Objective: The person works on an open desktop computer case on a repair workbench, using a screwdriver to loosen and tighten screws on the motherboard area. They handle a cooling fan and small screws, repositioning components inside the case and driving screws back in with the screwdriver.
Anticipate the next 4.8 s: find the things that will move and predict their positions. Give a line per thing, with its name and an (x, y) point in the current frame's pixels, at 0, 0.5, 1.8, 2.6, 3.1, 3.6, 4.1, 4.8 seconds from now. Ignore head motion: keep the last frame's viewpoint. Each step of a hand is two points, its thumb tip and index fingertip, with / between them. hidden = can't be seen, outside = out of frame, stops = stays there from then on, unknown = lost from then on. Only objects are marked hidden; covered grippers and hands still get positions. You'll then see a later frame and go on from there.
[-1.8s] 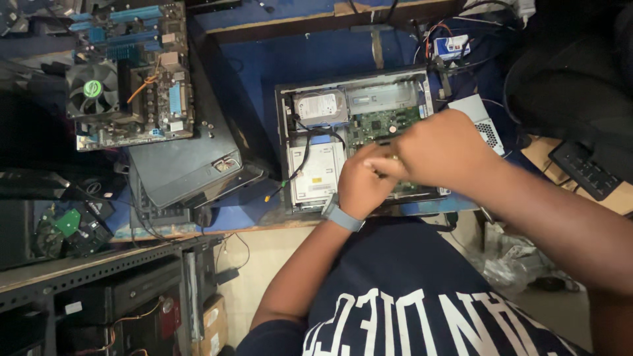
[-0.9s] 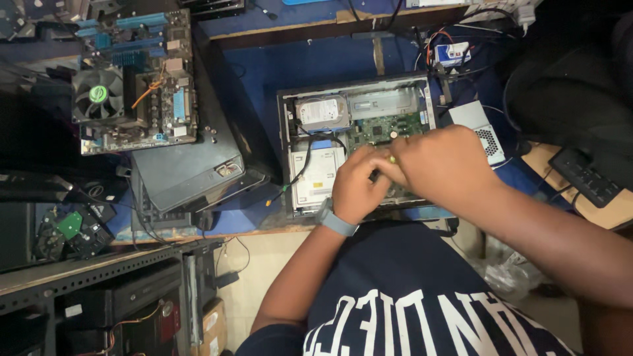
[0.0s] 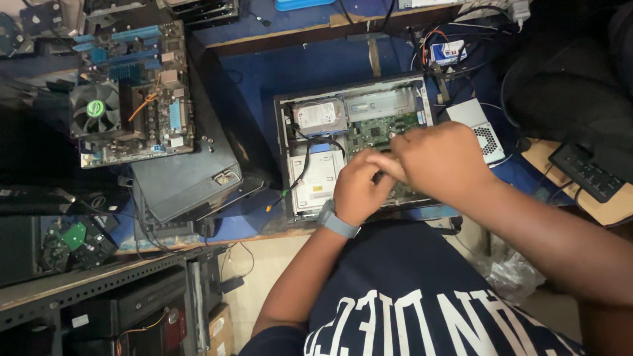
yellow-handled screwdriver: (391, 167) (392, 170) hidden (401, 179) (466, 171) (466, 166) (458, 166) (449, 174)
left hand: (392, 172)/(396, 154) (399, 183)/(396, 162) (385, 186)/(391, 164) (401, 185)/(398, 163) (458, 181)/(455, 154) (453, 181)/(447, 161) (448, 174)/(448, 155) (439, 176)/(447, 160)
right hand: (382, 166)/(407, 152) (384, 176)/(411, 164) (383, 174)/(400, 166) (409, 190)/(404, 172) (482, 179)/(477, 157) (484, 171)/(479, 151) (489, 166)/(479, 146) (487, 168)/(475, 148)

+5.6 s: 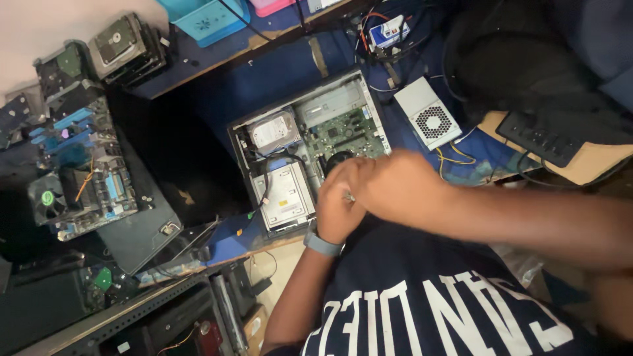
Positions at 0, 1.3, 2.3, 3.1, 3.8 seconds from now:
left hand: (370, 186)/(364, 174) (360, 186)/(355, 169) (356, 183)/(349, 170) (356, 184)/(353, 167) (352, 183)/(348, 164)
right hand: (356, 193)/(368, 175) (367, 206)/(351, 181) (366, 206)/(348, 182) (346, 189)/(362, 172) (355, 192)/(345, 169)

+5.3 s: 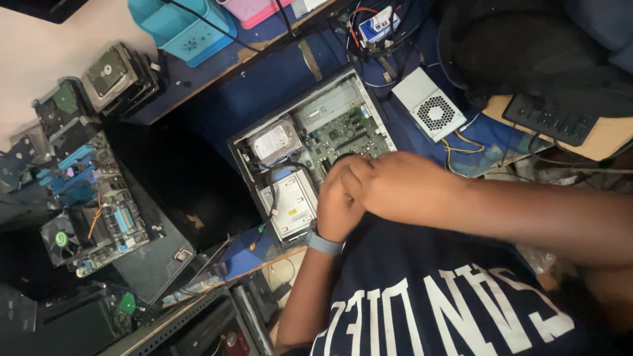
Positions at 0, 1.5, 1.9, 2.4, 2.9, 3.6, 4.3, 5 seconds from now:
yellow-handled screwdriver: hidden (338, 130) (338, 134) (341, 135) hidden hidden (355, 141) (348, 150)
left hand: (366, 185)/(365, 171) (345, 141)/(344, 128) (345, 144)/(344, 129) (348, 146)/(346, 131) (357, 143)/(348, 135) (351, 151)/(347, 132) (366, 147)/(348, 140) (370, 156)/(349, 148)
right hand: (375, 196)/(361, 178) (341, 140)/(330, 117) (340, 146)/(332, 123) (340, 147)/(333, 125) (344, 143)/(360, 128) (340, 161)/(345, 144) (337, 165)/(366, 142) (367, 170)/(335, 152)

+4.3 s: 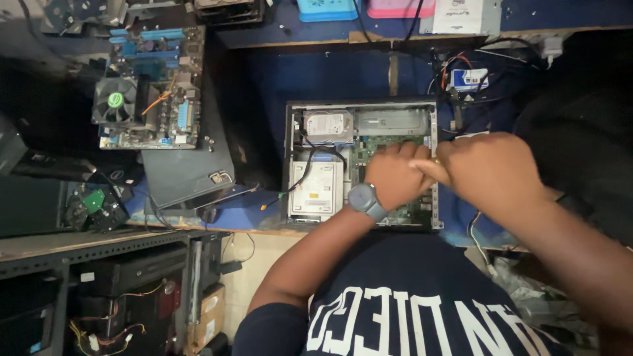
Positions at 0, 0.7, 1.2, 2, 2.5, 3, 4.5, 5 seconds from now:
yellow-handled screwdriver: (435, 161) (426, 165) (424, 170) (430, 162) (427, 159) (418, 149) stops
left hand: (433, 172)/(419, 158) (433, 181)/(418, 165) (431, 179)/(416, 163) (429, 179)/(417, 163) (429, 176)/(417, 158) (418, 162)/(422, 141) (417, 158)/(421, 133) (414, 158)/(422, 143)
right hand: (420, 171)/(456, 165) (448, 189)/(426, 159) (438, 190)/(434, 163) (425, 171)/(450, 166) (428, 176)/(443, 162) (440, 161)/(434, 139) (437, 171)/(428, 141) (433, 161)/(437, 140)

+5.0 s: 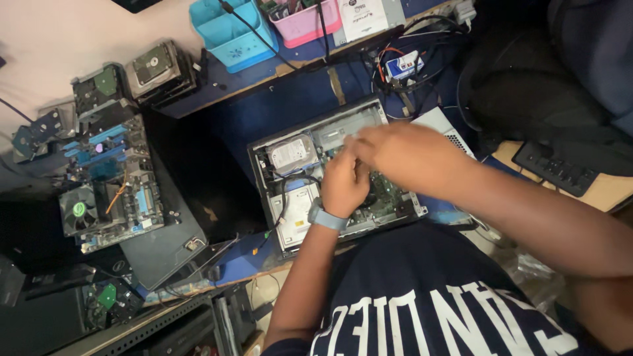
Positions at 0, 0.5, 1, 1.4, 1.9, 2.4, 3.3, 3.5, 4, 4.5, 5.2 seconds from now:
yellow-handled screwdriver: (357, 151) (361, 151) (364, 152) (362, 147) (344, 221) (307, 215) (310, 213) (311, 213) (327, 222) (310, 188) (295, 191)
open desktop computer case: (332, 175) (332, 175) (332, 175) (332, 175) (332, 175) (328, 178) (325, 183) (322, 183) (324, 175) (307, 141) (300, 139)
silver power supply unit: (445, 132) (445, 132) (445, 132) (445, 132) (445, 132) (445, 132) (445, 132) (445, 132) (445, 132) (445, 132) (427, 149)
left hand: (364, 161)/(365, 146) (371, 160)/(367, 153) (372, 161)/(360, 139) (369, 158)/(363, 144) (362, 212)/(348, 197) (309, 232)/(313, 201) (322, 226)/(320, 198) (332, 232)/(320, 202) (327, 241)/(330, 235) (319, 207)/(317, 193) (313, 201)/(305, 190)
right hand: (368, 164)/(364, 144) (364, 166)/(362, 149) (358, 162)/(359, 148) (361, 154)/(360, 137) (403, 159)/(409, 164) (386, 194)/(395, 173) (362, 173)/(366, 179) (375, 205)/(379, 200) (391, 226)/(390, 211) (367, 188)/(366, 172) (414, 170)/(447, 144)

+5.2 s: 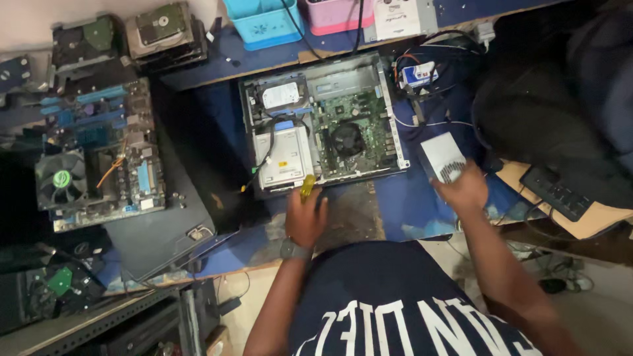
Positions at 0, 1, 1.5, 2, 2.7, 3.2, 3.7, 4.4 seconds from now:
yellow-handled screwdriver: (308, 187) (323, 233) (329, 205) (373, 194) (400, 204) (402, 204) (397, 216) hidden
silver power supply unit: (445, 161) (366, 224) (385, 230) stops
left hand: (326, 199)/(320, 187) (326, 245)/(318, 228) (337, 221)/(324, 201) (379, 206)/(377, 184) (402, 214)/(402, 188) (403, 213)/(403, 187) (393, 223)/(399, 204) (391, 241)/(389, 216)
right hand: (428, 180)/(463, 158) (377, 245)/(364, 204) outside outside (407, 212)/(405, 195) (408, 211)/(405, 193) (402, 232)/(406, 212) (386, 223)/(423, 219)

